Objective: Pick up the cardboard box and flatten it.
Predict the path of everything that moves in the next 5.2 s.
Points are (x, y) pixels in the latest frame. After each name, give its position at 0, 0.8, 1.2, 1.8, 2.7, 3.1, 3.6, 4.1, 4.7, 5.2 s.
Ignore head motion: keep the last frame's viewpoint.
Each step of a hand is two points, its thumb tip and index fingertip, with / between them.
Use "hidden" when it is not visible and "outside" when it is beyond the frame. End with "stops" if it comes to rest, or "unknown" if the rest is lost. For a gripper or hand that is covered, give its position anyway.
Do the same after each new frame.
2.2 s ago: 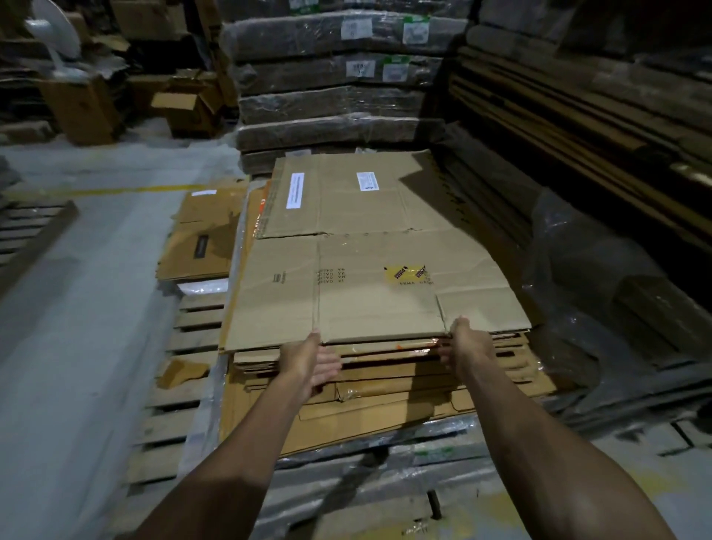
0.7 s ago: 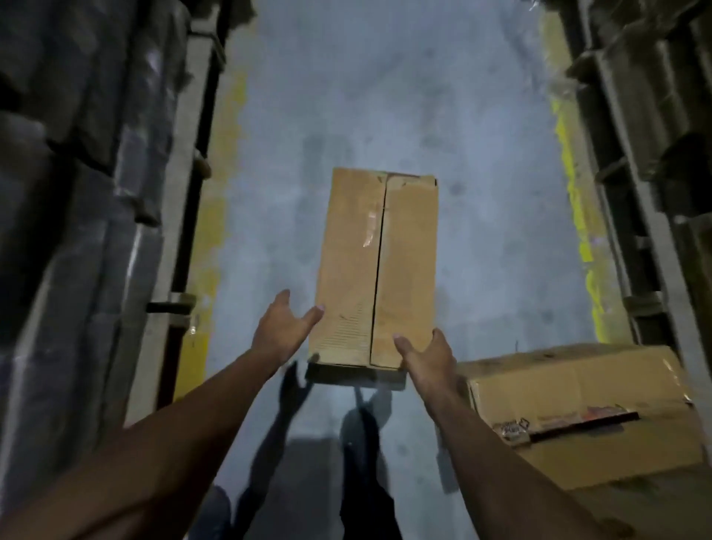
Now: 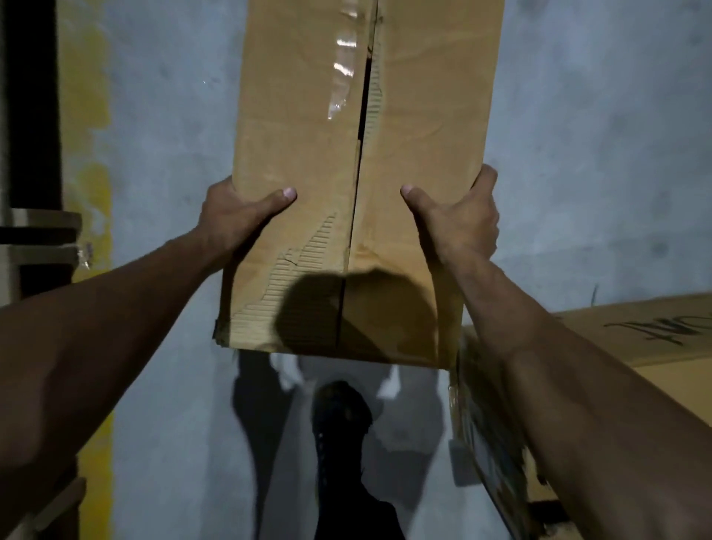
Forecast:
brown boAt cardboard box: (358, 167) (242, 387) outside outside outside outside outside outside outside outside
left hand: (296, 195)/(272, 184) (150, 374)/(150, 347) outside/(80, 535) outside outside outside outside unknown
right hand: (409, 181)/(472, 171) (330, 382)/(432, 360) outside outside outside outside outside unknown

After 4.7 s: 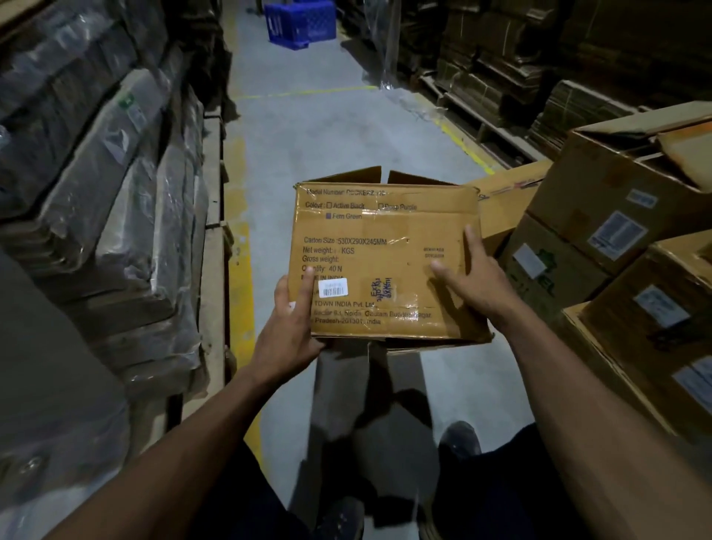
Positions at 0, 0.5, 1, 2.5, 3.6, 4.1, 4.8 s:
brown boAt cardboard box: (387, 262) (387, 247) (383, 255) (367, 329) (369, 343) (365, 334) (364, 342)
left hand: (342, 337)/(306, 263) (342, 325)/(311, 254) (330, 248)/(296, 193) (324, 322)/(302, 332) (378, 389)/(374, 372) (360, 340)/(339, 334) (308, 364)/(300, 363)
right hand: (430, 261)/(470, 225) (430, 324)/(466, 267) (443, 256)/(482, 211) (408, 329)/(437, 315) (402, 370)/(438, 343) (403, 360)/(437, 332) (403, 361)/(436, 332)

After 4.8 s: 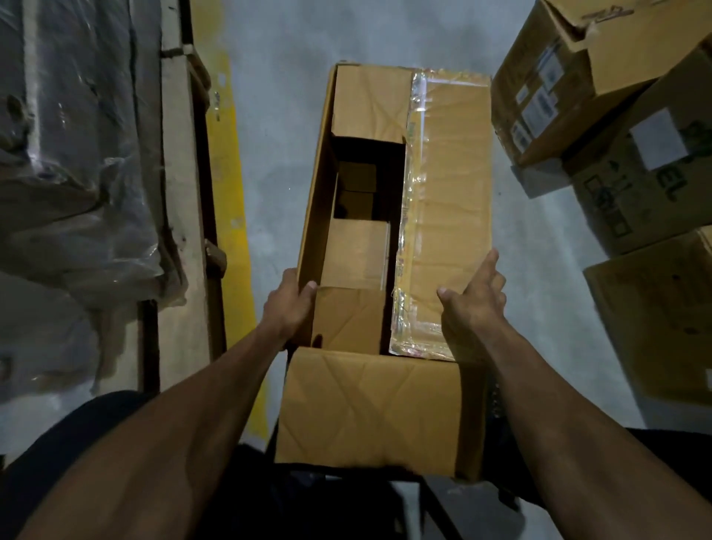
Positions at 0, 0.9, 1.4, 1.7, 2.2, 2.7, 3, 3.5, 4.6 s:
brown boAt cardboard box: (389, 256) (375, 230) (391, 227) (388, 224) (386, 246) (384, 281) (384, 269) (381, 259) (380, 248)
left hand: (311, 281)/(300, 276) (296, 261)/(291, 262) (296, 266)/(290, 265) (296, 262)/(287, 268) (299, 275)/(287, 281) (299, 307)/(285, 317) (315, 225)/(301, 205) (381, 142)/(376, 145) (392, 112)/(386, 104)
right hand: (441, 286)/(497, 251) (376, 276)/(398, 280) (500, 279)/(508, 261) (458, 251)/(475, 259) (467, 278)/(469, 273) (468, 311)/(480, 308) (468, 248)/(479, 251) (463, 221)/(471, 211) (463, 221)/(473, 206)

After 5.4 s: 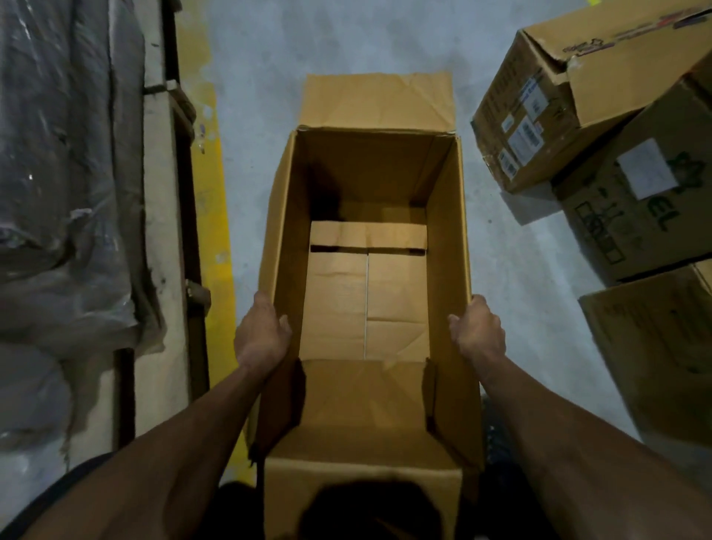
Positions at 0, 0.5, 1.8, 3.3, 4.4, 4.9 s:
brown boAt cardboard box: (367, 301) (370, 306) (366, 261) (401, 258) (479, 247) (373, 257)
left hand: (280, 316)/(265, 301) (275, 317)/(268, 329) (431, 427)/(411, 378) (244, 268)/(225, 238) (466, 389)/(421, 329) (344, 259)/(324, 269)
right hand: (452, 315)/(465, 308) (466, 327)/(470, 314) (533, 293)/(531, 282) (580, 312)/(562, 299) (493, 258)/(483, 237) (374, 348)/(386, 246)

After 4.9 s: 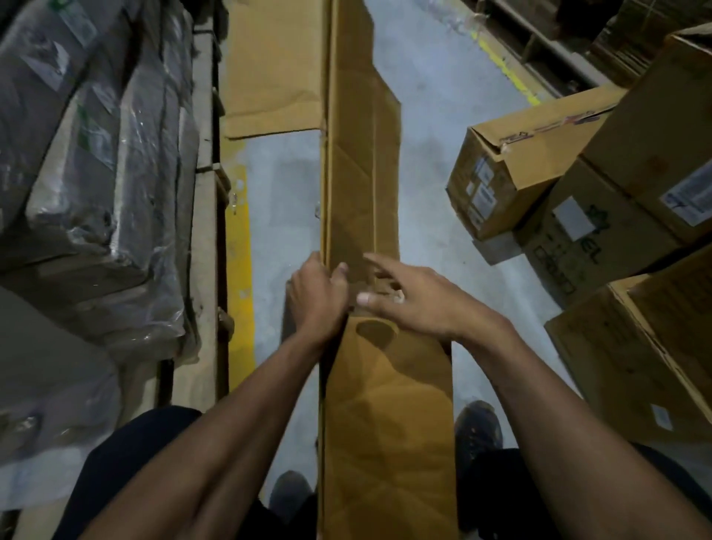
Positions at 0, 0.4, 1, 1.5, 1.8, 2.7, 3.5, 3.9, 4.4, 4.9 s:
brown boAt cardboard box: (358, 262) (333, 224) (343, 207) (391, 255) (374, 251) (367, 248) (340, 198) (349, 36) hidden hidden
left hand: (340, 262)/(327, 271) (313, 195)/(308, 213) (294, 167)/(290, 179) (369, 318)/(371, 318) (331, 293)/(336, 305) (301, 306)/(314, 327) (277, 263)/(279, 264) (200, 133)/(206, 158) unknown
right hand: (354, 295)/(364, 250) (403, 286)/(450, 266) (458, 294)/(456, 308) (411, 311)/(419, 305) (443, 295)/(442, 296) (428, 309)/(436, 295) (415, 260)/(427, 245) (508, 104)/(521, 101) unknown

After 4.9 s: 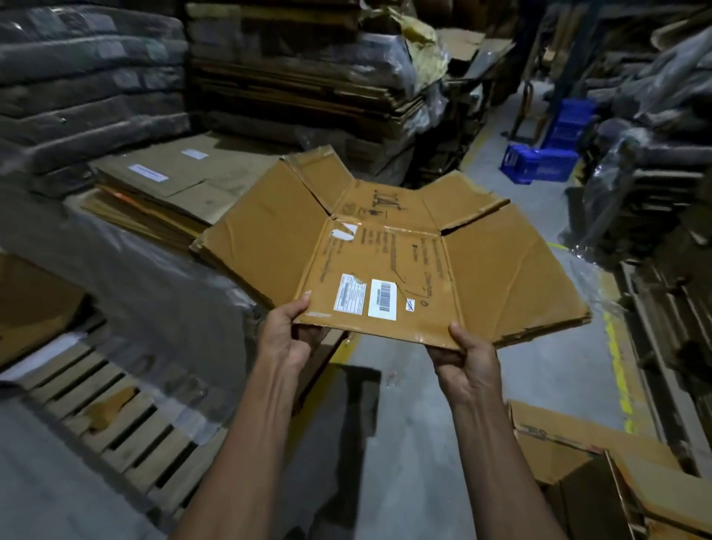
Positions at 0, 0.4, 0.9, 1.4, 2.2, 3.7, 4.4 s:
brown boAt cardboard box: (380, 251) (307, 170) (245, 125) (254, 164) (239, 155) hidden hidden
left hand: (317, 301)/(316, 297) (249, 231)/(246, 222) (206, 175)/(205, 168) (248, 207)/(242, 215) (247, 203)/(248, 206) (469, 323)/(468, 315) outside
right hand: (442, 325)/(446, 313) (369, 242)/(375, 232) (302, 172)/(302, 166) (304, 194)/(302, 197) (294, 179)/(296, 186) (501, 355)/(525, 380) outside

